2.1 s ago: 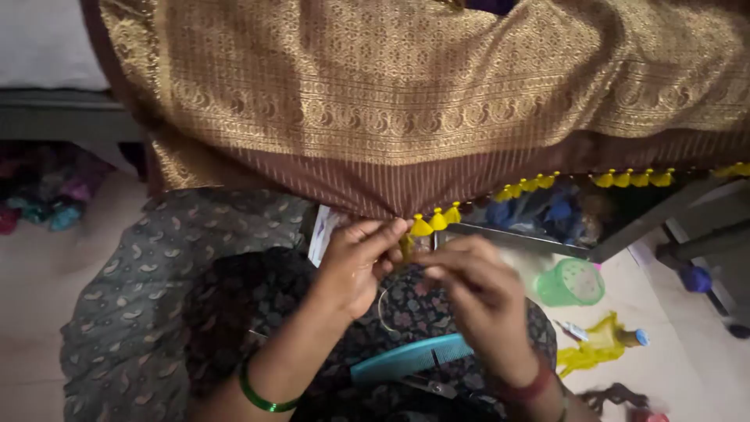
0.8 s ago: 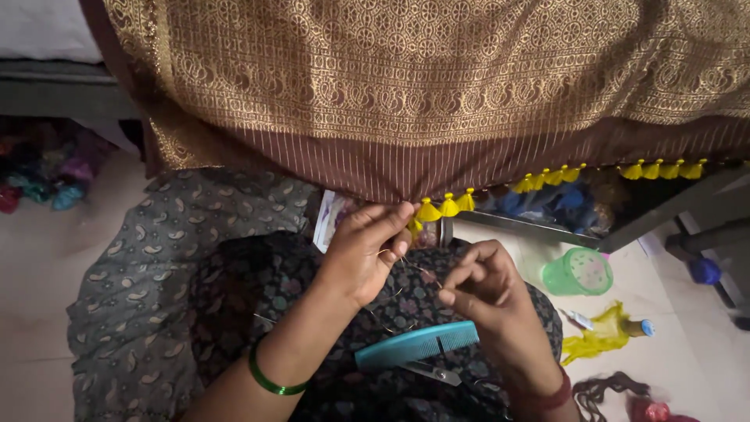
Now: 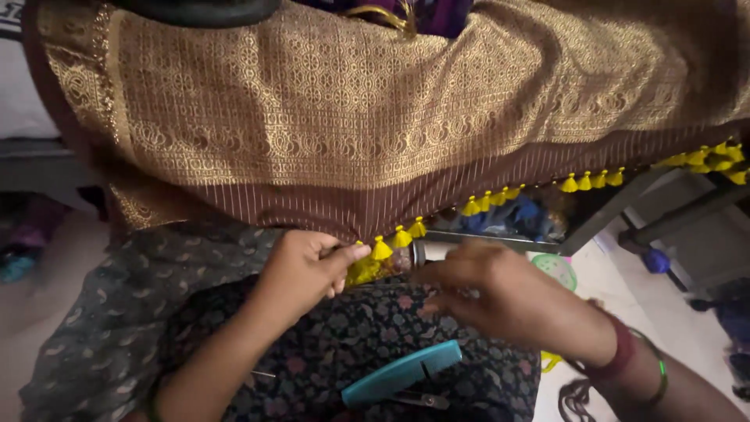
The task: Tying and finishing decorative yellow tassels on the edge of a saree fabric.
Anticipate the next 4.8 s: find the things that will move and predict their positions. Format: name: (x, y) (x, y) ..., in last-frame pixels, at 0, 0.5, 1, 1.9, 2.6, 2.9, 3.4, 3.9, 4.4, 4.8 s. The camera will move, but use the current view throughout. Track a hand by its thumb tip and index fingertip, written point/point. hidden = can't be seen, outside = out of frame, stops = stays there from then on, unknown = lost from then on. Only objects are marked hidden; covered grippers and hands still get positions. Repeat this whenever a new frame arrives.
brown and gold saree: (357, 123) (354, 123) (357, 109) (353, 121) (340, 118) (349, 121) (355, 121) (351, 123) (347, 121) (346, 119)
left hand: (363, 249)/(356, 269) (357, 259)/(363, 251) (339, 237)/(333, 230) (345, 253)/(347, 248) (344, 249)/(348, 246) (346, 251)/(349, 248) (320, 261)/(321, 256) (357, 246)/(359, 243) (366, 259)/(354, 253) (367, 250)/(355, 246)
right hand: (428, 312)/(412, 276) (368, 247)/(351, 241) (333, 219)/(335, 207) (386, 275)/(349, 252) (355, 255)/(354, 240) (387, 267)/(374, 252) (336, 229)/(321, 220) (369, 243)/(373, 241) (373, 236)/(368, 237) (375, 235)/(370, 239)

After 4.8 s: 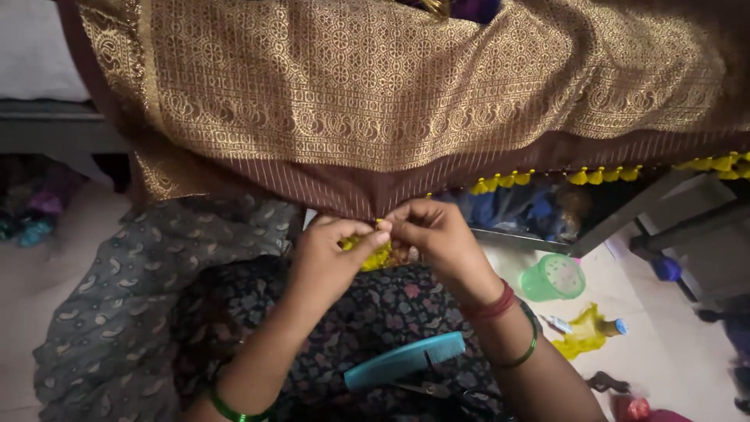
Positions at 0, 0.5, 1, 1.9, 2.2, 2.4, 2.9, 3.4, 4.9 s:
left hand: (382, 237)/(370, 231) (365, 223)/(375, 222) (364, 228)/(362, 230) (376, 239)/(374, 233) (363, 235)/(363, 235) (366, 237)/(364, 224) (367, 255)/(367, 247) (388, 256)/(387, 242) (355, 215)/(354, 211)
right hand: (391, 223)/(385, 225) (394, 221)/(391, 223) (385, 224)/(385, 228) (402, 240)/(391, 225) (379, 253)/(366, 224) (390, 238)/(377, 216) (405, 213)/(396, 208) (390, 245)/(387, 241) (400, 226)/(397, 216)

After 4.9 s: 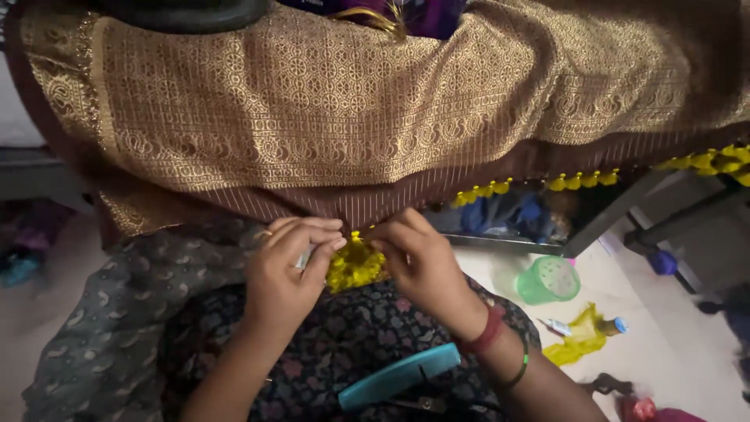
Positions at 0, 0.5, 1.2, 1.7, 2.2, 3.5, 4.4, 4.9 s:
brown and gold saree: (352, 120) (357, 119) (361, 122) (348, 121) (356, 123) (337, 125) (345, 115) (324, 120)
black-handled scissors: (428, 404) (428, 404) (428, 404) (428, 404) (428, 404) (428, 404) (431, 337) (432, 310)
yellow thread bundle with needle: hidden hidden hidden hidden hidden (358, 255) (356, 235) (352, 240)
left hand: (336, 240)/(334, 236) (346, 243)/(343, 246) (343, 251)/(344, 249) (352, 256)/(347, 247) (356, 258)/(352, 257) (357, 276)/(356, 272) (350, 246)/(342, 245) (328, 252)/(324, 254)
right hand: (382, 247)/(377, 237) (400, 254)/(382, 238) (366, 252)/(362, 226) (374, 256)/(364, 239) (423, 237)/(424, 227) (378, 299)/(370, 285) unknown

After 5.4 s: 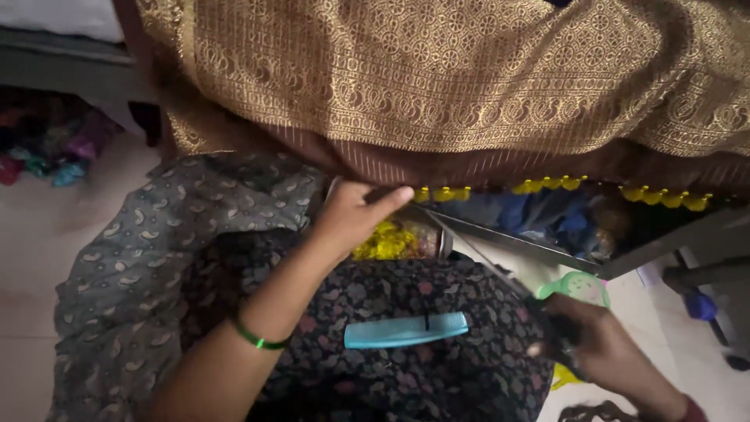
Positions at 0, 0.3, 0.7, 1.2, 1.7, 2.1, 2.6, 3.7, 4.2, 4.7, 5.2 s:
brown and gold saree: (410, 76) (406, 81) (407, 84) (411, 84) (418, 99) stops
black-handled scissors: (516, 287) (514, 269) (476, 244) (468, 241) (512, 332) (448, 413) stops
yellow thread bundle with needle: (397, 216) (393, 212) (389, 219) (388, 225) (367, 244) (421, 254) (564, 333) stops
left hand: (405, 196)/(406, 195) (398, 210)/(405, 212) (392, 221)/(389, 227) (395, 225)/(403, 228) (370, 240)/(377, 242) (403, 232)/(418, 233) (337, 255)/(335, 241) (427, 348)/(414, 348) (453, 327)/(465, 307) (414, 311)/(419, 296) (386, 292)/(389, 292)
right hand: (527, 357)/(534, 325) (526, 340)/(547, 299) (499, 301)/(511, 261) (489, 304)/(497, 257) (536, 374)/(518, 348) (452, 340)/(449, 304) (483, 283)/(485, 283) (498, 308)/(492, 307) (466, 312)/(471, 307) (477, 306)/(479, 304) (419, 351)/(415, 341)

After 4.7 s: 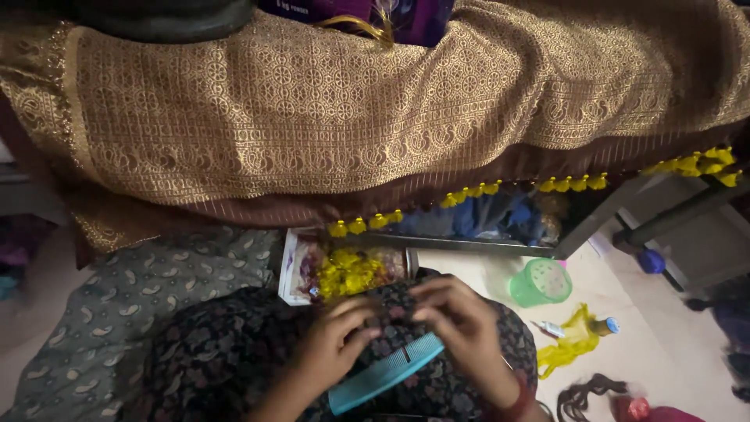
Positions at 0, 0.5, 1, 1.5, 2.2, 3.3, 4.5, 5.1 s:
teal comb: (387, 373) (387, 373) (372, 383) (546, 362) (514, 361) (398, 377) stops
left hand: (370, 330)/(373, 314) (342, 318)/(347, 317) (348, 274)/(349, 280) (495, 342)/(496, 340) (454, 350)/(464, 352) (425, 342)/(420, 319) unknown
right hand: (421, 310)/(422, 307) (391, 369)/(386, 360) (410, 394)/(394, 373) (546, 408)/(556, 391) (524, 383)/(533, 374) (436, 323)/(436, 316) unknown

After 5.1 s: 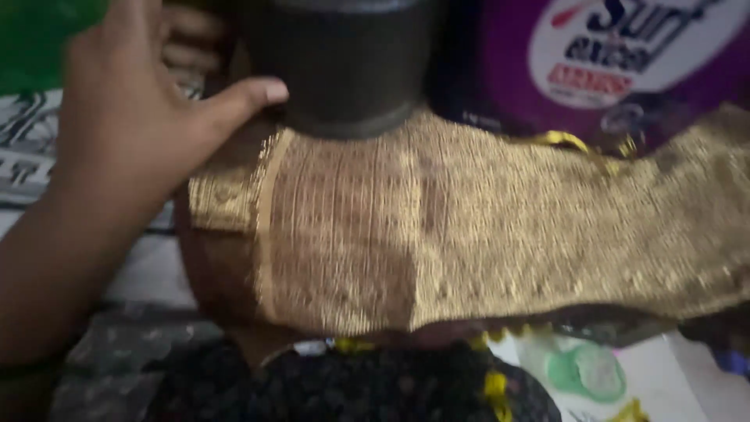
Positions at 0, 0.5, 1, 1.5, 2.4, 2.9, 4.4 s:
brown and gold saree: (451, 229) (445, 197) (433, 210) (429, 204) (424, 214) (428, 216) (450, 211)
left hand: (265, 96)/outside (395, 342)/(398, 334) (431, 305)/(451, 313) (449, 326)/(442, 312) (431, 361)/(434, 350) (430, 362)/(434, 351) (437, 329)/(455, 331)

